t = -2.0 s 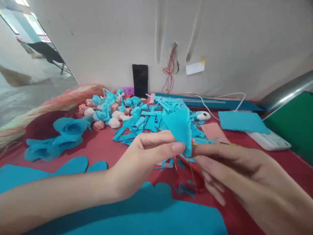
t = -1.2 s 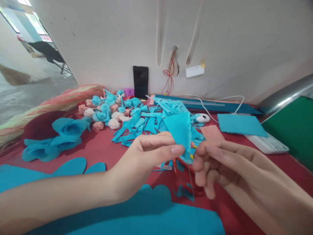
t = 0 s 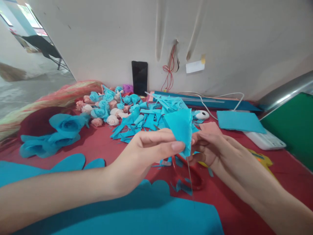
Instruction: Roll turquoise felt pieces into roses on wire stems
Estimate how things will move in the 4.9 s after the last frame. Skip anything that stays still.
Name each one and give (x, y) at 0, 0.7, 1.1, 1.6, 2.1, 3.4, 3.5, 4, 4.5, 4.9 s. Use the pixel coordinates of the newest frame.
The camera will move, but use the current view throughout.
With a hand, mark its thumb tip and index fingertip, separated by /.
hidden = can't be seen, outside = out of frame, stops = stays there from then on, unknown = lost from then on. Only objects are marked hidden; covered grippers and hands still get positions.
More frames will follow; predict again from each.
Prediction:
turquoise felt rose on wire stem: (180, 127) (181, 127) (181, 127) (181, 127) (181, 127) (181, 130) (181, 132) (184, 136) (186, 138) (186, 138)
left hand: (186, 145)/(173, 166) (186, 144)/(171, 171) (185, 145)/(179, 167) (186, 143)/(174, 166) (186, 143)/(170, 166) (187, 145)/(170, 161) (187, 145)/(175, 158) (188, 150)/(179, 166) (188, 154)/(181, 173) (189, 154)/(183, 173)
right hand: (196, 128)/(194, 143) (191, 139)/(193, 154) (192, 143)/(193, 148) (189, 145)/(193, 146) (195, 142)/(197, 144) (204, 125)/(212, 144) (201, 129)/(209, 141) (194, 146)/(194, 145) (187, 159)/(196, 158) (188, 143)/(189, 151)

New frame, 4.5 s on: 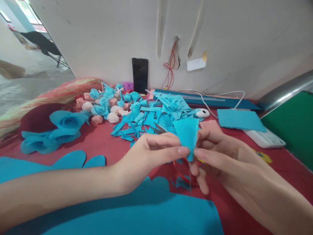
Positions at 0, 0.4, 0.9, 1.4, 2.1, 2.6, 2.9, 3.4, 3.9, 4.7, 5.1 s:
turquoise felt rose on wire stem: (187, 134) (187, 134) (185, 132) (179, 123) (179, 123) (187, 125) (198, 159) (192, 174) (190, 152) (190, 156) (184, 134)
left hand: (189, 150)/(182, 169) (189, 150)/(184, 168) (189, 148)/(180, 162) (182, 136)/(173, 150) (184, 141)/(179, 159) (187, 150)/(183, 147) (188, 162)/(198, 150) (189, 159)/(195, 157) (184, 157)/(187, 158) (185, 157)/(179, 164) (190, 158)/(187, 152)
right hand: (188, 155)/(196, 155) (189, 139)/(189, 148) (198, 141)/(192, 141) (187, 145)/(181, 152) (178, 156)/(175, 170) (180, 150)/(176, 157) (183, 154)/(173, 159) (186, 161)/(186, 172) unknown

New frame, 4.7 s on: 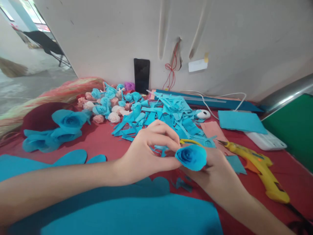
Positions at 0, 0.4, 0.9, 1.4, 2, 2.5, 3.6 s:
turquoise felt rose on wire stem: (191, 157) (186, 135) (190, 141) (190, 136) (201, 160) (202, 154) (183, 141)
left hand: (186, 158)/(180, 165) (191, 159)/(188, 153) (188, 159)/(186, 161) (193, 163)/(185, 154) (190, 160)/(195, 155) (189, 159)/(193, 147) (97, 159)/(101, 163)
right hand: (178, 159)/(179, 169) (180, 159)/(174, 165) (180, 159)/(172, 165) (179, 155)/(174, 163) (184, 151)/(183, 169) (184, 152)/(182, 167) (169, 166)/(168, 176)

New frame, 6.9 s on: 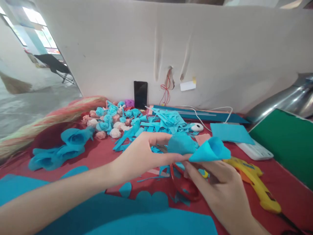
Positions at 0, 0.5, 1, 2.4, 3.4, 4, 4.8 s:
turquoise felt rose on wire stem: (210, 151) (191, 153) (185, 151) (171, 151) (168, 149) (176, 148) (189, 147)
turquoise felt petal: (182, 145) (177, 143) (173, 145) (180, 153) (182, 153) (190, 153) (182, 154)
left hand: (190, 157)/(191, 152) (182, 151)/(200, 145) (182, 153)/(206, 145) (164, 144)/(181, 139) (173, 153)/(183, 136) (186, 169)/(193, 136) (178, 155)/(213, 152)
right hand: (187, 165)/(179, 164) (186, 168)/(181, 182) (186, 167)/(181, 177) (178, 172)/(174, 179) (182, 170)/(179, 181) (180, 169)/(177, 181) (182, 169)/(181, 177)

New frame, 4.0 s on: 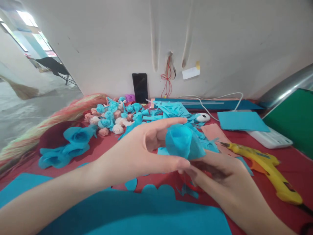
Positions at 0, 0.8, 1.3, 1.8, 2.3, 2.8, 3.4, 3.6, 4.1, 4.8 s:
turquoise felt rose on wire stem: (179, 140) (194, 138) (194, 138) (194, 139) (190, 141) (188, 141) (190, 141) (187, 139) stops
turquoise felt petal: (196, 145) (187, 146) (187, 146) (185, 147) (184, 148) (182, 148) (183, 148) (181, 147) (181, 147) (182, 145)
left hand: (191, 163)/(198, 125) (181, 147)/(226, 141) (185, 148)/(211, 144) (187, 157)/(201, 155) (191, 156)/(200, 154) (189, 158)/(202, 158) (189, 159)/(199, 158) (187, 157)/(197, 156) (186, 158)/(195, 161) (187, 154)/(192, 160)
right hand: (185, 163)/(182, 175) (187, 163)/(186, 171) (188, 160)/(183, 164) (187, 160)/(182, 153) (187, 162)/(177, 156) (184, 164)/(176, 155) (186, 163)/(176, 155) (185, 164)/(176, 156) (182, 165)/(183, 173) (184, 161)/(177, 166)

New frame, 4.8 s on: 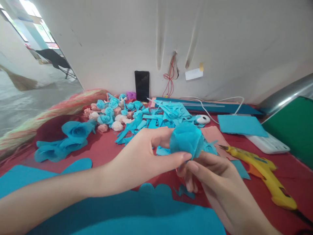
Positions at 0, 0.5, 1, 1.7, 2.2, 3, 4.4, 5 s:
turquoise felt rose on wire stem: (187, 140) (186, 141) (188, 142) (202, 139) (200, 139) (194, 146) (189, 172) (184, 176)
turquoise felt petal: (184, 145) (184, 145) (185, 147) (200, 145) (198, 145) (196, 151) (199, 173) (192, 172)
left hand: (189, 154)/(194, 161) (188, 155)/(193, 163) (190, 156)/(196, 161) (195, 157)/(206, 172) (194, 159)/(190, 178) (200, 172)/(199, 129) (189, 180)/(194, 182) (193, 179)/(189, 179)
right hand: (185, 161)/(177, 166) (182, 165)/(179, 169) (183, 163)/(189, 188) (201, 159)/(193, 175) (192, 165)/(189, 186) (195, 172)/(199, 194) unknown

